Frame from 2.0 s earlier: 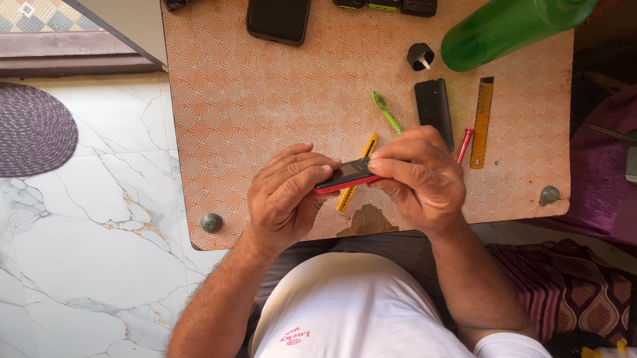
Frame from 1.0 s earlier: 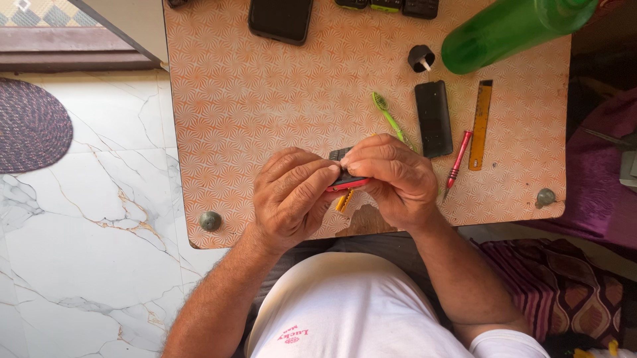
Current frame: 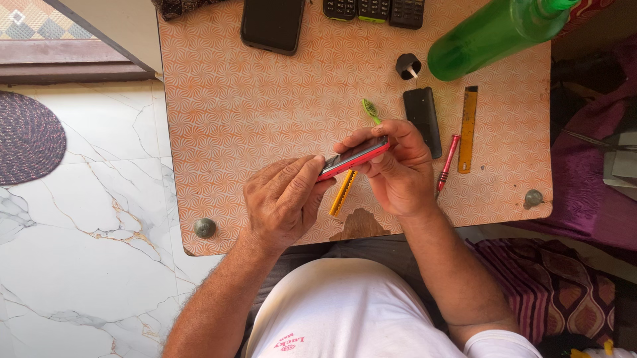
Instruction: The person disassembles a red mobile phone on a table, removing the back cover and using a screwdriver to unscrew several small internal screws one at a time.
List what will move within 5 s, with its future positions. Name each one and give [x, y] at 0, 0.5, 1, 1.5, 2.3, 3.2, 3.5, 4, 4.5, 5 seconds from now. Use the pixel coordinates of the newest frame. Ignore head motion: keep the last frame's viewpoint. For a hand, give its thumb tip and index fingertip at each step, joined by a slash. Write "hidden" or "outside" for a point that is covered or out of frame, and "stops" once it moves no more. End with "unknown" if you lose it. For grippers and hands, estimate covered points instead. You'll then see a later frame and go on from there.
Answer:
red mobile phone: [348, 159] [348, 154] [335, 147] [314, 172] [289, 152] [293, 142] [295, 143] [298, 143] stops
green toothbrush: [375, 117] [375, 117] [375, 117] [375, 117] [375, 117] [418, 141] [402, 135] [367, 96] [369, 111] [369, 111]
yellow utility knife: [345, 185] [345, 185] [345, 185] [345, 185] [345, 185] [345, 185] [345, 185] [345, 185] [373, 162] [385, 137]
left hand: [336, 178]/[322, 160] [327, 172]/[312, 152] [313, 174]/[312, 152] [295, 154]/[331, 159] [272, 147]/[296, 138] [294, 149]/[279, 114] [307, 156]/[289, 125] [312, 158]/[294, 125] [311, 160]/[293, 127] [310, 161]/[289, 128]
right hand: [380, 157]/[378, 131] [374, 150]/[370, 137] [372, 137]/[368, 110] [343, 149]/[335, 133] [369, 139]/[372, 131] [386, 153]/[393, 137] [387, 142]/[392, 127] [367, 109]/[366, 98] [350, 179]/[356, 147] [373, 148]/[372, 147]

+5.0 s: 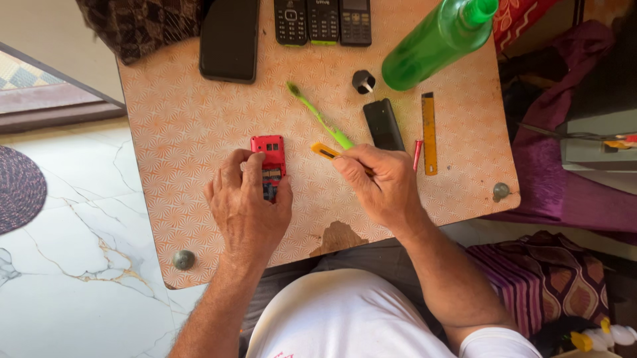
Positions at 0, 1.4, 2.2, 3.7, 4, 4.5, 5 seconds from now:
green toothbrush: [327, 127] [339, 143] [326, 137] [326, 137] [325, 133] [356, 157] [384, 131]
yellow utility knife: [336, 157] hidden [335, 138] [335, 138] [335, 135] [361, 160] [389, 140]
black phone back cover: [383, 126] [383, 126] [390, 127] [313, 164] stops
right hand: [340, 162]/[340, 160] [326, 153]/[359, 109] [388, 151]/[409, 124] [359, 148]/[365, 132] [332, 160]/[342, 132] [358, 185]/[367, 157] [376, 156]/[388, 137]

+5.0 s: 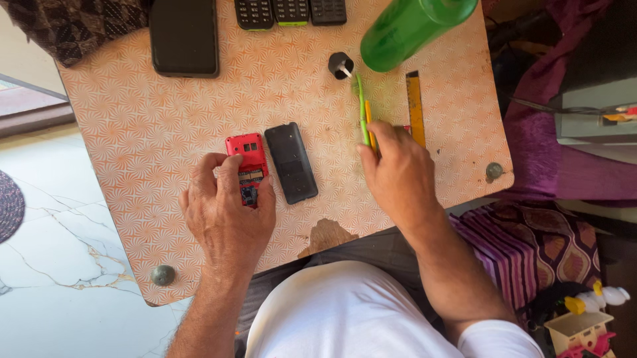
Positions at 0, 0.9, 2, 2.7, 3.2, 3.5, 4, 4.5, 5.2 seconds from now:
green toothbrush: [364, 127] [345, 127] stops
yellow utility knife: [371, 134] [327, 142] stops
red screwdriver: [407, 129] [407, 129] [316, 154] [319, 153] [313, 181] [313, 180] [311, 182] [310, 182] [306, 171]
left hand: [265, 183]/[238, 158] [270, 184]/[243, 158] [265, 187]/[235, 163] [267, 188]/[257, 171] [283, 199]/[271, 190] [283, 199]/[271, 192] [283, 197]/[272, 199] [281, 198]/[270, 198] [269, 188]/[225, 162]
right hand: [359, 149]/[371, 128] [404, 155]/[418, 114] [323, 154]/[338, 131] [330, 152]/[344, 124] [335, 177]/[349, 144] [332, 177]/[350, 146] [333, 179]/[348, 147] [329, 178]/[345, 145] [327, 165]/[342, 137]

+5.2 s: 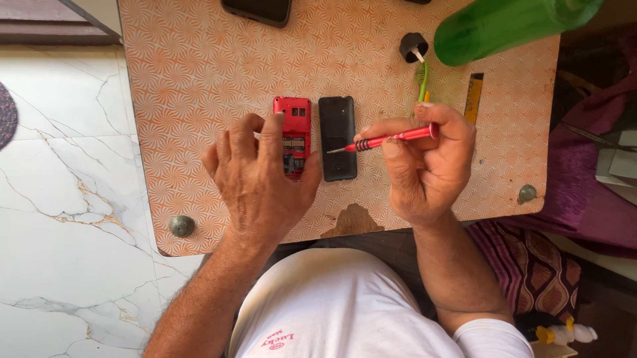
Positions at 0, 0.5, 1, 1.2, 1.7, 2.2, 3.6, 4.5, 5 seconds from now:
red screwdriver: [384, 141] [352, 153] [347, 150] [347, 149] [347, 149] [317, 157] [317, 160] [309, 159] [315, 155]
left hand: [311, 153]/[278, 113] [303, 172]/[274, 134] [300, 171]/[272, 138] [300, 169]/[271, 136] [302, 168]/[271, 136] [300, 167]/[269, 137] [302, 165]/[272, 139] [299, 171]/[278, 131] [299, 170]/[278, 130]
right hand: [393, 142]/[421, 116] [351, 157]/[377, 133] [347, 152]/[370, 127] [347, 153]/[368, 128] [345, 151]/[364, 125] [319, 165]/[327, 153] [319, 162]/[321, 150] [313, 165]/[316, 157] [321, 159]/[326, 144]

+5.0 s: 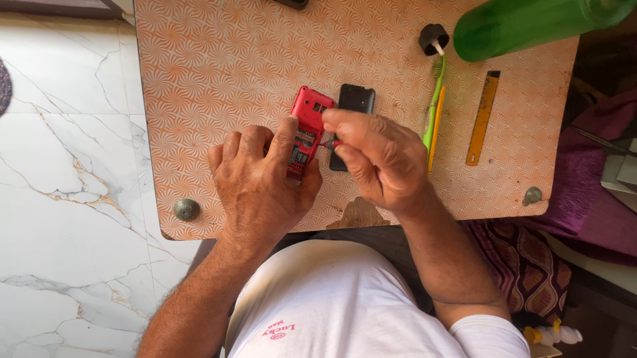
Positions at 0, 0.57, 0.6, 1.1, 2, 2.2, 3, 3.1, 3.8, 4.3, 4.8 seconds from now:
red screwdriver: [334, 144] [336, 145] [336, 145] [337, 143] [333, 140] [328, 142] [325, 144] [326, 144] [328, 140] [320, 145] [341, 141]
right hand: [339, 148]/[348, 133] [338, 148]/[348, 136] [341, 148]/[348, 137] [342, 144]/[350, 130] [327, 143]/[338, 126] [330, 143]/[335, 129] [330, 146]/[337, 136] [322, 156]/[331, 147] [327, 141]/[341, 127] [316, 155]/[335, 140] [328, 140]/[344, 122]

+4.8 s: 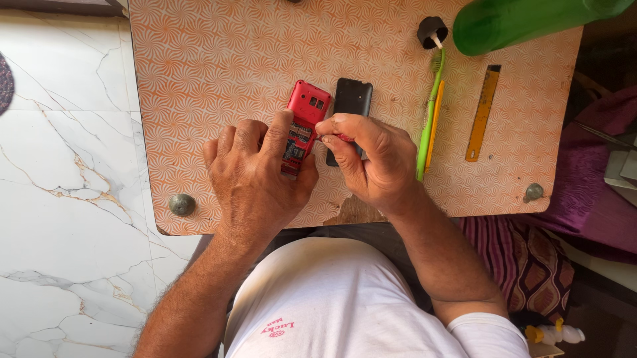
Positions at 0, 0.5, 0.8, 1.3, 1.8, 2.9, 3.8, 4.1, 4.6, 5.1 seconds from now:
red screwdriver: [338, 137] [385, 137] [414, 140] [378, 134] [373, 132] [374, 146] [375, 155] [372, 160] [368, 160] [362, 164]
left hand: [308, 154]/[288, 112] [307, 156]/[289, 113] [311, 156]/[286, 116] [291, 157]/[293, 142] [298, 157]/[295, 146] [318, 177]/[312, 169] [313, 178]/[308, 179] [312, 176]/[306, 178] stops
right hand: [325, 137]/[340, 118] [382, 133]/[392, 123] [408, 137]/[445, 114] [374, 132]/[400, 109] [368, 130]/[392, 107] [382, 138]/[408, 105] [380, 149]/[411, 117] [376, 159]/[408, 129] [366, 159]/[401, 130] [359, 162]/[395, 132]

